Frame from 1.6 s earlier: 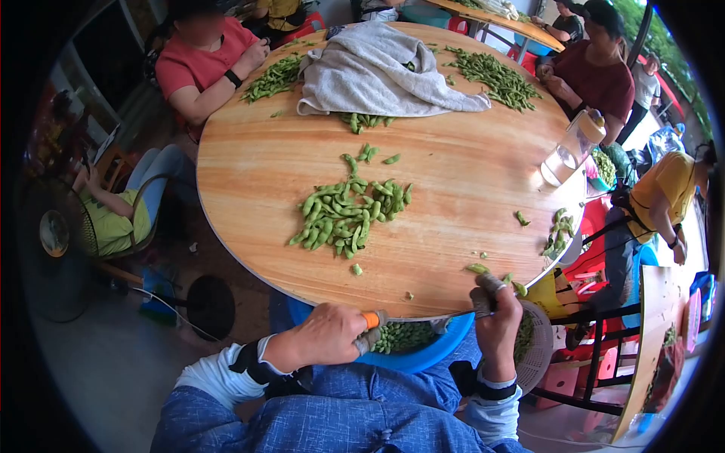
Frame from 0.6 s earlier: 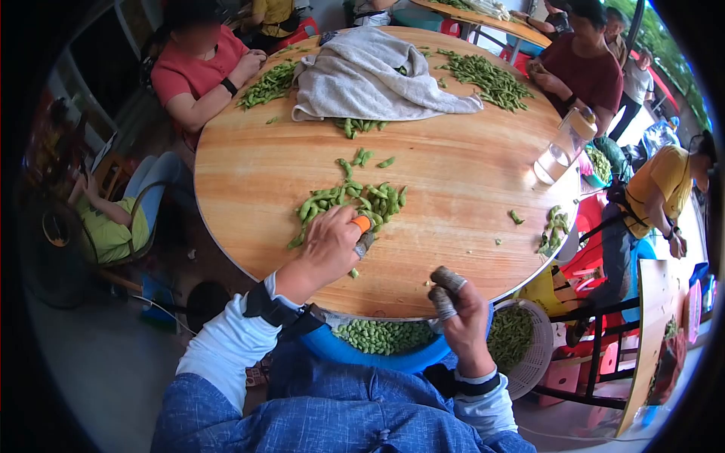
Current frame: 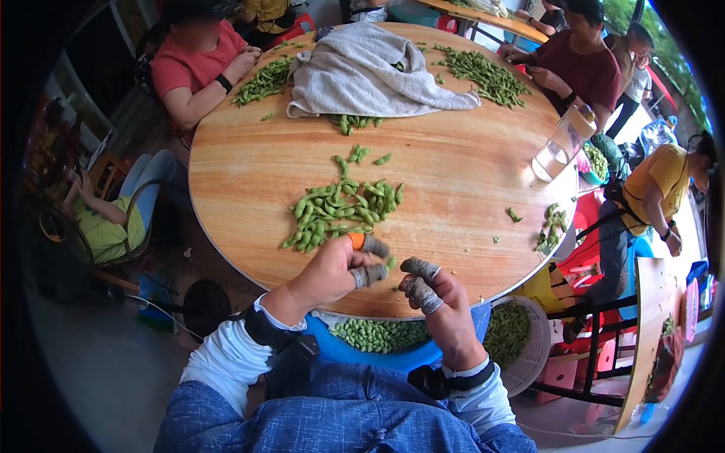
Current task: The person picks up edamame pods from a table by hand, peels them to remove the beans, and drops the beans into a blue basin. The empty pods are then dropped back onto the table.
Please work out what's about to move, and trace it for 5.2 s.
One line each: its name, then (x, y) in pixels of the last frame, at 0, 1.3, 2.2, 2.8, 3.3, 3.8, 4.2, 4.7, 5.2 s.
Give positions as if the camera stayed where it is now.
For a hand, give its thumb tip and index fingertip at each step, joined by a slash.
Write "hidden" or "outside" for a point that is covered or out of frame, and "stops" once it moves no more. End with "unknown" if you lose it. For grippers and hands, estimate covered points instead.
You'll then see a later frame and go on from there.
green edamame pod: (390, 264) (394, 299) (389, 300) (389, 300) (387, 301) (388, 293) (388, 292) (385, 310) (388, 307)
left hand: (384, 268)/(384, 259) (375, 307)/(378, 289) (385, 304)/(386, 307) (380, 312)/(382, 295) (386, 303)/(387, 301) (385, 297)/(386, 296) (385, 300)/(385, 286) (373, 319)/(379, 305) (387, 320)/(386, 315)
right hand: (411, 284)/(406, 268) (411, 299)/(403, 292) (401, 310)/(392, 300) (399, 304)/(395, 301) (401, 307)/(396, 301) (407, 296)/(401, 286) (397, 308)/(392, 302) (397, 313)/(391, 305) (400, 308)/(394, 304)

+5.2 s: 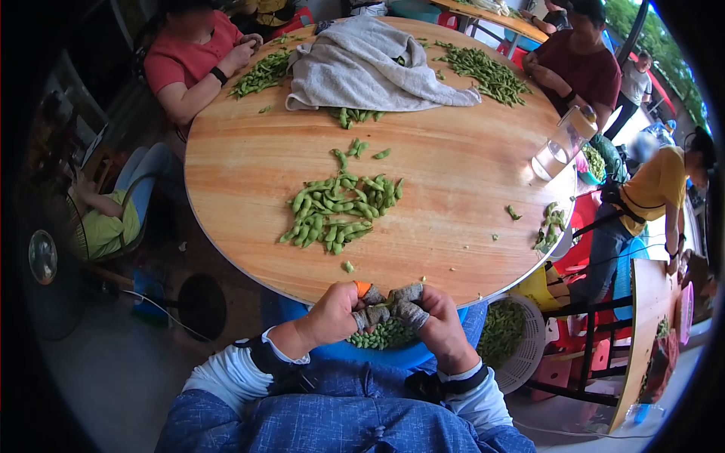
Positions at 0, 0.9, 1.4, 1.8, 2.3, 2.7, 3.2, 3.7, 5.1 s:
green edamame pod: (387, 304) (411, 290) (491, 260) stops
green edamame pod: hidden hidden (416, 289) (412, 282) (404, 298) (401, 304) (403, 296) (397, 302) (475, 250)
left hand: (386, 317)/(386, 312) (359, 295)/(371, 278) (401, 306)/(389, 289) (406, 289)/(399, 290) (395, 299)/(394, 310) (395, 305)/(392, 317) (399, 309)/(393, 310) (387, 307)/(388, 302) (353, 249)/(350, 239)
right hand: (400, 305)/(394, 301) (432, 287)/(427, 278) (493, 283)/(495, 272) (441, 305)/(440, 291) (421, 307)/(410, 300) (417, 308)/(407, 301) (410, 303)/(404, 293) (404, 310)/(397, 301) (480, 277)/(485, 267)

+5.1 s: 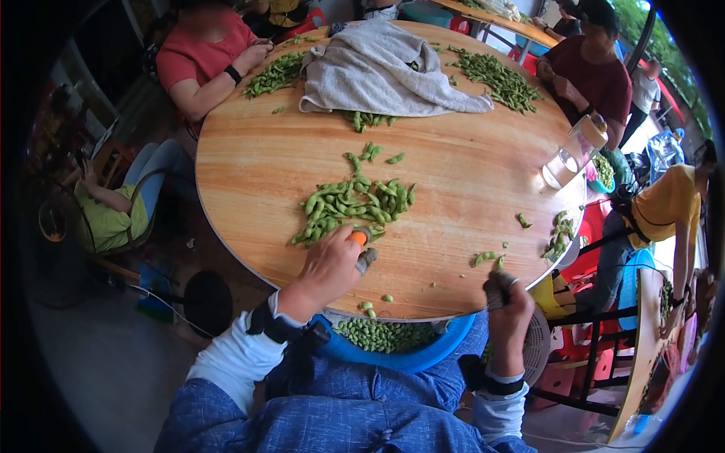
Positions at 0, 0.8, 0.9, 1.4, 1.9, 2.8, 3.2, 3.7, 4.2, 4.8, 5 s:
green edamame pod: hidden hidden (382, 244) (406, 287) (411, 295) (404, 305) (406, 302) (394, 305) (388, 299) (419, 285) (472, 263)
left hand: (365, 253)/(363, 243) (367, 248)/(367, 242) (369, 246)/(365, 245) (395, 290)/(395, 289) (401, 297)/(400, 296) (392, 318)/(396, 305) (394, 306)/(390, 318) (388, 306)/(398, 303) (377, 298)/(392, 296) (363, 287)/(372, 273) (361, 269)/(359, 259)
right hand: (489, 285)/(495, 274) (419, 302)/(423, 286) (419, 302)/(421, 285) (415, 298)/(405, 295) (420, 303)/(410, 302) (414, 311)/(407, 302) (405, 317)/(404, 309) (404, 305)/(403, 292) (407, 301)/(406, 292) (428, 288)/(434, 280) (479, 275)/(490, 260)

